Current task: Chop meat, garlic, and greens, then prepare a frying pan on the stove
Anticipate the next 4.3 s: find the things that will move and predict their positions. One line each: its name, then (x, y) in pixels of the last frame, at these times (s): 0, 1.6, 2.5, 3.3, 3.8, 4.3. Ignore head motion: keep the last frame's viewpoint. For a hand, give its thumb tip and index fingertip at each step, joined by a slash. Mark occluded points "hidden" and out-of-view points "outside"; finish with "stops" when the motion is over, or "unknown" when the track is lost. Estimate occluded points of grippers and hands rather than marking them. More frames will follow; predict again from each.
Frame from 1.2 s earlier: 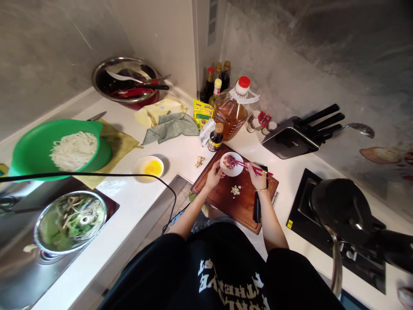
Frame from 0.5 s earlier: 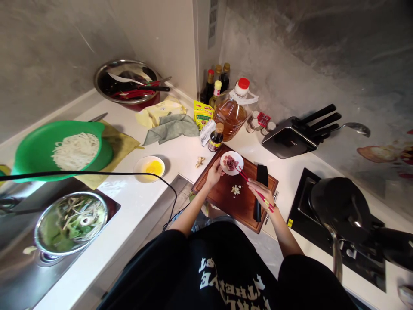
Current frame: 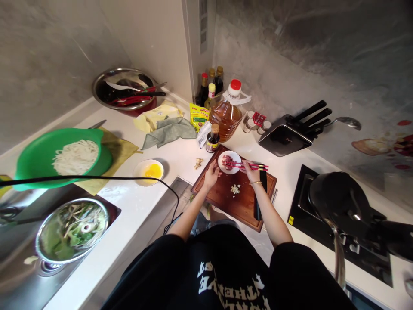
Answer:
small white bowl of meat: (229, 162) (228, 162) (219, 165) (179, 152) stops
pair of red chopsticks: (248, 165) (251, 171) (241, 182) (184, 156) stops
right hand: (246, 161)/(242, 160) (246, 169)/(245, 163) (236, 178)/(234, 170) (184, 164)/(179, 153) (195, 160)/(184, 151) (150, 215)/(149, 220)

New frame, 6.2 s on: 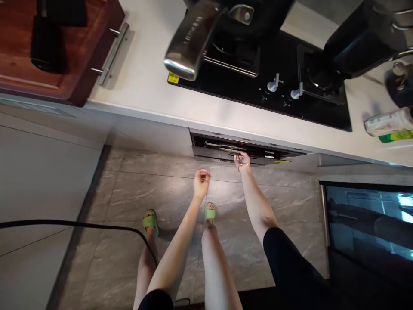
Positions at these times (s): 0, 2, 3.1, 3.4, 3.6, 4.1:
black dish drawer: (236, 152) (235, 167) hidden hidden hidden hidden
left hand: (208, 174)/(206, 172) (230, 189)/(229, 188) unknown
right hand: (240, 153)/(243, 156) (285, 208)/(287, 211) unknown

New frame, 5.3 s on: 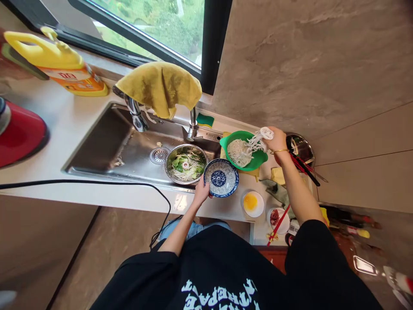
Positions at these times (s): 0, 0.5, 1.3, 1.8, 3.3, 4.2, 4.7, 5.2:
white noodles: (253, 144) (250, 149) (237, 153) (238, 153) (258, 137) (218, 174) (219, 175) (217, 181)
right hand: (263, 138)/(261, 132) (257, 148)/(257, 138) (237, 153)/(239, 147) (234, 154)/(243, 147) (260, 135)/(261, 129) (222, 172)/(220, 163) (215, 184)/(212, 169) (226, 179)/(217, 176)

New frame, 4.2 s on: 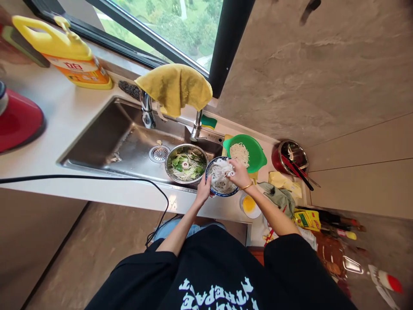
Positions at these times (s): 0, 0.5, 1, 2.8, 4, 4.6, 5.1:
blue and white patterned bowl: (223, 177) (223, 177) (221, 183) (228, 187) stops
white noodles: (222, 174) (223, 175) (220, 181) hidden (247, 151) (258, 144) (239, 168)
left hand: (211, 176)/(210, 172) (210, 177)/(210, 174) (211, 188)/(209, 178) (230, 158)/(229, 158) (217, 167)/(217, 162) (216, 170)/(217, 166) (218, 162)/(225, 160)
right hand: (227, 172)/(224, 163) (219, 184)/(216, 169) (229, 179)/(221, 176) unknown

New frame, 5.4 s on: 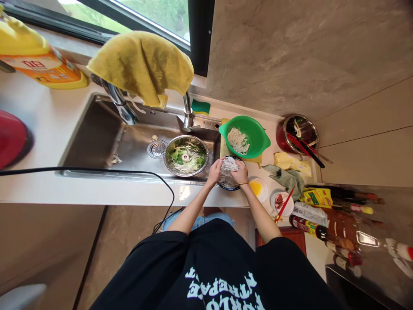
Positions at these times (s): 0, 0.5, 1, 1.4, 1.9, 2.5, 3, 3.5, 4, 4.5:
green plastic colander: (245, 137) (245, 137) (245, 137) (245, 136) (252, 131) (242, 151) (246, 151) (243, 149) (239, 144) (233, 141)
white noodles: (228, 168) (232, 170) (233, 173) (238, 140) (240, 127) (229, 156) (231, 170) (230, 170) (228, 172) (229, 173)
left hand: (221, 160)/(226, 158) (229, 171)/(230, 164) (232, 188)/(233, 166) (230, 148)/(220, 143) (232, 139)/(234, 137) (222, 161)/(224, 146) (224, 165)/(222, 146) (222, 163)/(219, 144) (219, 159)/(215, 143) (215, 154)/(213, 142)
right hand: (232, 169)/(231, 164) (231, 177)/(236, 164) (235, 187)/(239, 168) (243, 143)/(243, 138) (241, 126)/(246, 117) (230, 157)/(230, 148) (225, 159)/(229, 153) (225, 173)/(231, 164) (227, 176)/(231, 167) (239, 167)/(239, 160)

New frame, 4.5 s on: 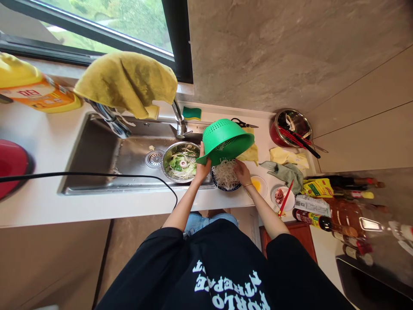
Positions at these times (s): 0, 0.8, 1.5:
green plastic colander: (225, 142) (222, 138) (217, 136)
left hand: (209, 157)/(206, 145) (207, 154)/(199, 143) (201, 154)/(194, 147)
right hand: (235, 167)/(234, 160) (220, 177)/(220, 166) (211, 152)/(211, 143)

